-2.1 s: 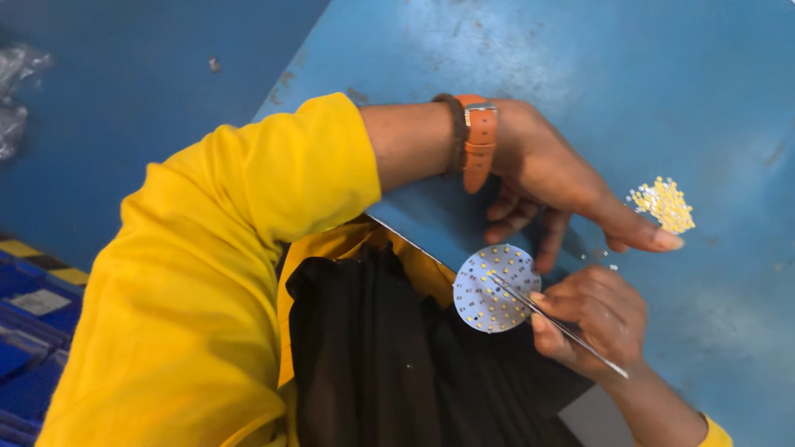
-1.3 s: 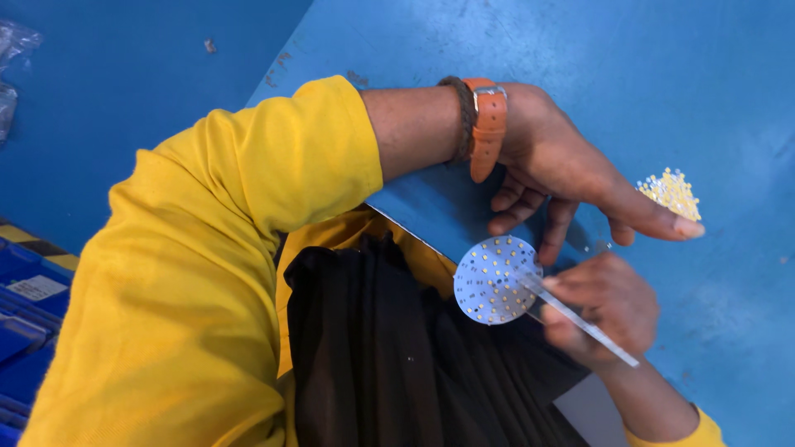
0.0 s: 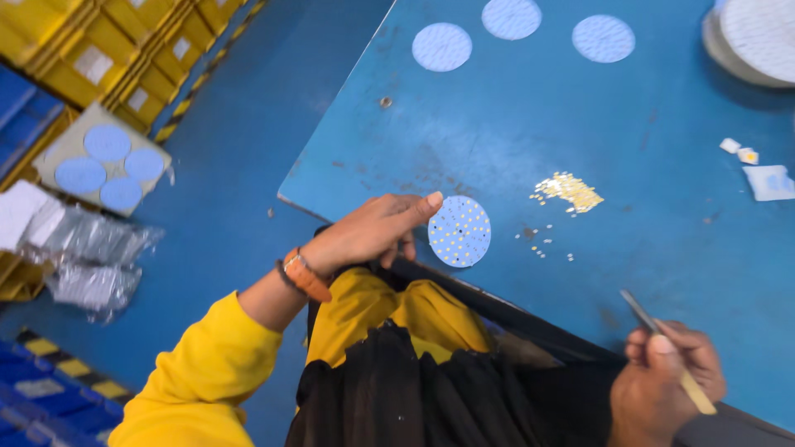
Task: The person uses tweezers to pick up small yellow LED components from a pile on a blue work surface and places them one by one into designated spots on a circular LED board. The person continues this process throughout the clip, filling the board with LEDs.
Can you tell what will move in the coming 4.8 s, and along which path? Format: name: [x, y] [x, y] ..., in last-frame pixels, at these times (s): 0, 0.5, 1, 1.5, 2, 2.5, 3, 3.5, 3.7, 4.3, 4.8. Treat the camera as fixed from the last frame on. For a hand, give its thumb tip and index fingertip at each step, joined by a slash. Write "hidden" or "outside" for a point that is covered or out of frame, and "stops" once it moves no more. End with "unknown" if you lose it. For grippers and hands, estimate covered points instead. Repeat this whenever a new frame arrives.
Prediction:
metal tweezers: [668, 353] [599, 361] [565, 339] [573, 341] [486, 304] [474, 312] [536, 291] [547, 298] [540, 309] [547, 312] [553, 314]
round white LED board: [460, 231] [452, 274] [452, 274] [452, 274] [451, 270] [452, 276] [447, 279] [449, 284] [446, 285] stops
left hand: [437, 199]/[432, 226] [472, 128]/[471, 177] [486, 159]/[487, 201] [478, 166]/[485, 202] [485, 172]/[483, 214] [482, 178]/[485, 213] [481, 181]/[483, 216] [485, 186]/[487, 219] [483, 189]/[476, 225] [483, 194]/[484, 225] [479, 197]/[485, 224]
right hand: [659, 338]/[654, 341] [584, 349]/[583, 340] [550, 327]/[564, 319] [558, 329]/[570, 324] [469, 294]/[478, 286] [461, 300]/[473, 295] [526, 271]/[537, 268] [535, 284]/[546, 278] [527, 293]/[533, 291] [534, 297]/[546, 292] [538, 297]/[549, 294]

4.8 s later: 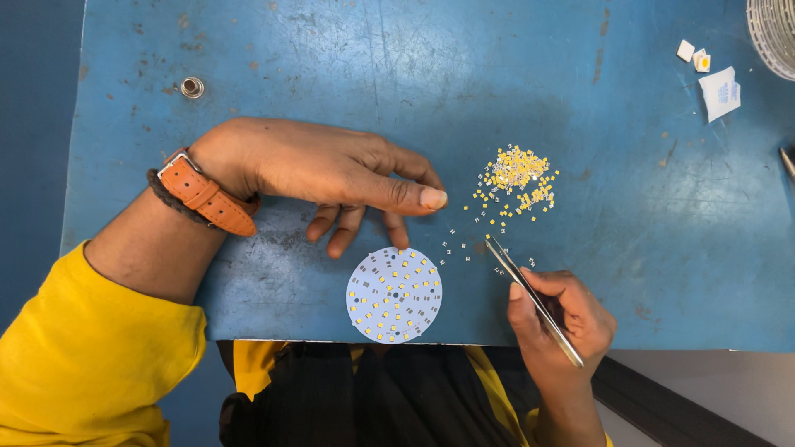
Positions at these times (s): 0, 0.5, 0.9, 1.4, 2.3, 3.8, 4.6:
metal tweezers: [535, 302] [497, 352] [490, 354] [576, 252] [549, 320] [497, 357] [562, 282]
left hand: [433, 198]/[436, 207] [438, 187]/[434, 199] [438, 192]/[426, 200] [441, 193]/[442, 200] [443, 200]/[447, 205] [435, 186]/[432, 179] [431, 199]/[440, 199]
right hand: [515, 282]/[526, 274] [470, 340]/[482, 328] [467, 340]/[479, 327] [560, 234]/[574, 227] [525, 304]/[542, 296] [474, 337]/[489, 331] [547, 267]/[560, 258]

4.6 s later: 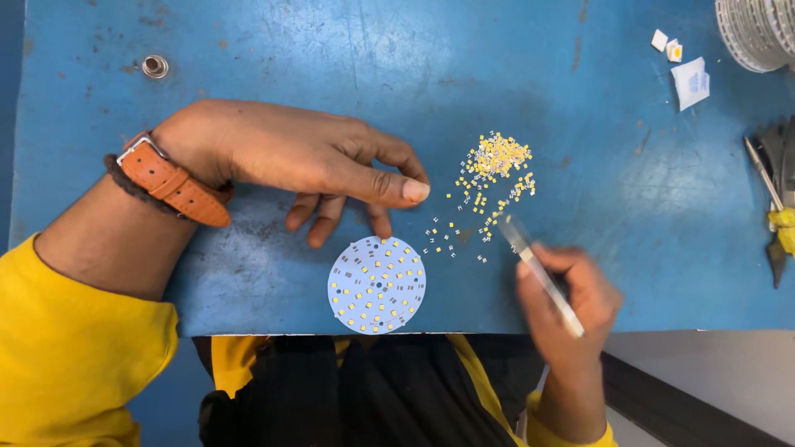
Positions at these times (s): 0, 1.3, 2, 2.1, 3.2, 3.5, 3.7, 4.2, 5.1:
metal tweezers: [542, 276] [539, 304] [495, 334] [505, 335] [497, 329] [475, 343] [454, 358] [512, 321] [525, 304]
right hand: [528, 262]/[539, 253] [518, 290]/[526, 280] [468, 328]/[478, 311] [480, 332]/[488, 310] [471, 311]/[483, 302] [448, 332]/[461, 319] [433, 338]/[447, 329] [496, 300]/[508, 295] [503, 292]/[520, 281]

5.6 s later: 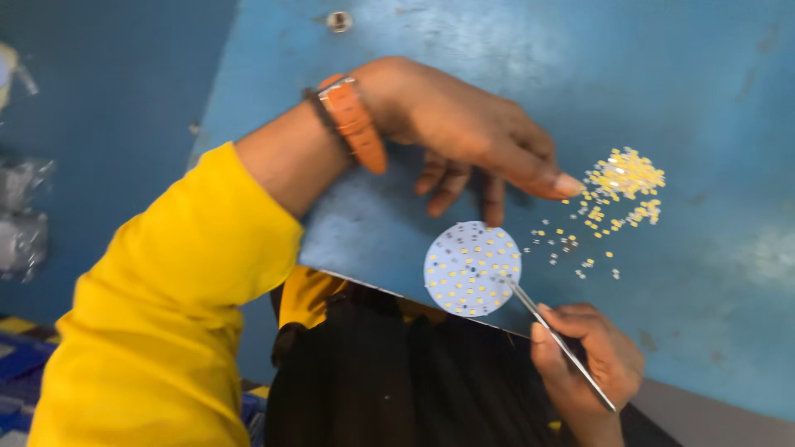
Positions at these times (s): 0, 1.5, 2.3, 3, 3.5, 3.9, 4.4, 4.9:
metal tweezers: [559, 341] [597, 306] [600, 297] [518, 369] [611, 339] [633, 331] [630, 332] [579, 339]
left hand: [565, 193]/[539, 190] [550, 192]/[529, 195] [552, 191]/[526, 194] [561, 176]/[526, 176] [547, 183]/[540, 183] [547, 188]/[543, 192] [549, 189]/[543, 192] [559, 185]/[536, 192]
right hand: [538, 323]/[553, 315] [577, 286]/[590, 278] [582, 281]/[593, 272] [503, 348]/[519, 346] [597, 317]/[607, 314] [609, 313]/[626, 304] [606, 314]/[625, 306] [549, 331]/[562, 314]

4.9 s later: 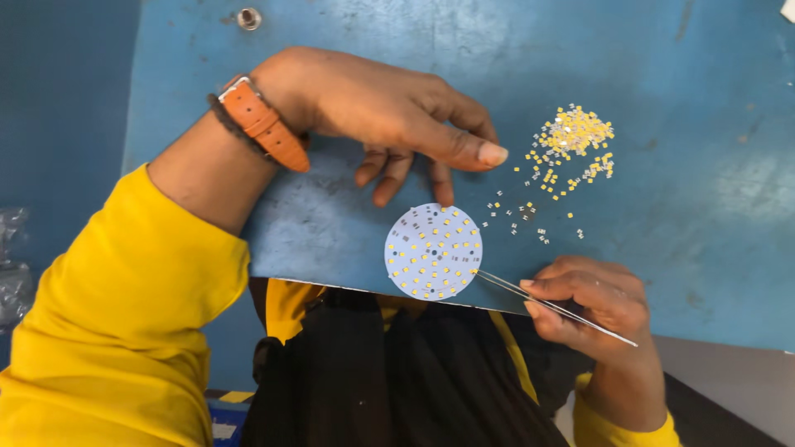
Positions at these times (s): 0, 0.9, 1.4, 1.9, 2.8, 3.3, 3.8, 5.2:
metal tweezers: [556, 309] [535, 292] [633, 272] [576, 293] [577, 259] [547, 262] [530, 283] [592, 258]
round white LED board: [434, 252] [424, 256] [434, 256] [431, 256] [424, 254] [429, 255] [418, 258] [427, 256]
left hand: [494, 161]/[485, 169] [491, 174]/[481, 175] [478, 179]/[488, 171] [489, 174]/[486, 167] [486, 171]/[480, 174] [484, 170]/[479, 175] [481, 170]/[477, 174] [492, 177]/[476, 179]
right hand: [527, 307]/[536, 287] [505, 297]/[510, 276] [604, 259]/[618, 244] [549, 278]/[561, 269] [552, 241]/[561, 230] [525, 250]/[537, 233] [503, 276]/[512, 263] [571, 239]/[583, 232]

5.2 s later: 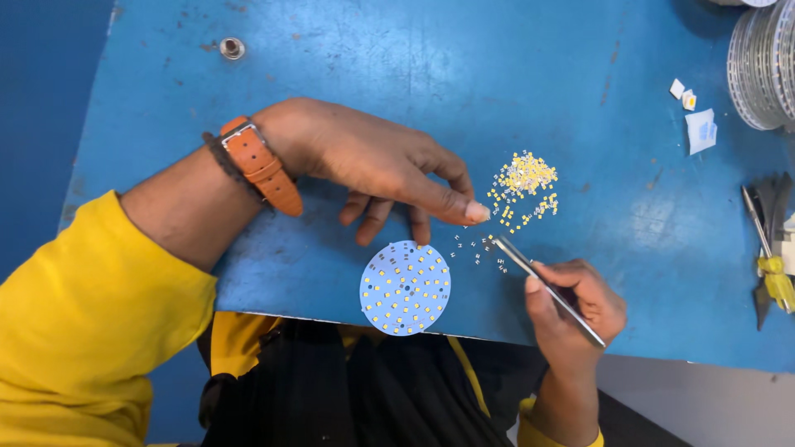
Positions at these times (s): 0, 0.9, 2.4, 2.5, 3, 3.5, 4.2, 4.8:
metal tweezers: [550, 292] [532, 318] [558, 282] [553, 281] [539, 285] [542, 281] [444, 322] [525, 269]
left hand: [476, 219]/[452, 214] [484, 219]/[461, 214] [481, 223]/[460, 217] [477, 222]/[456, 216] [472, 217]/[456, 214] [476, 213]/[455, 210] [483, 214]/[461, 207] [485, 213]/[469, 214]
right hand: [532, 273]/[543, 268] [509, 319]/[514, 297] [536, 267]/[546, 254] [532, 267]/[542, 254] [518, 265]/[527, 258] [529, 262]/[535, 255] [424, 304]/[440, 300] [509, 252]/[523, 245]

